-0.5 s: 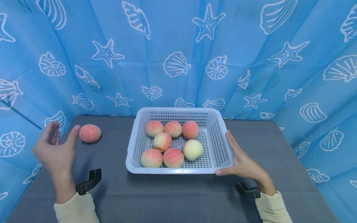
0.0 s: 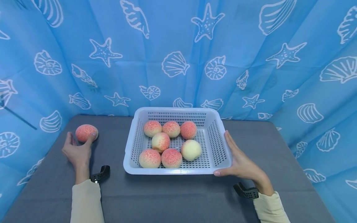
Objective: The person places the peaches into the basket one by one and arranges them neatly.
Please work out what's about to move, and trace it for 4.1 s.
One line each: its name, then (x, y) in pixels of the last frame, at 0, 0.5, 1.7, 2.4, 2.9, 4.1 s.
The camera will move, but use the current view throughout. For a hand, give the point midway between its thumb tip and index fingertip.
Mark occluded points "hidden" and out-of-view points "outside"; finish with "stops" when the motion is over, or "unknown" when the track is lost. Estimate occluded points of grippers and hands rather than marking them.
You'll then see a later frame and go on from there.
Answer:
pink-red peach: (86, 133) (87, 133) (155, 118) (178, 135) stops
left hand: (84, 132) (87, 133) (153, 119) (181, 134) (181, 137) (174, 133)

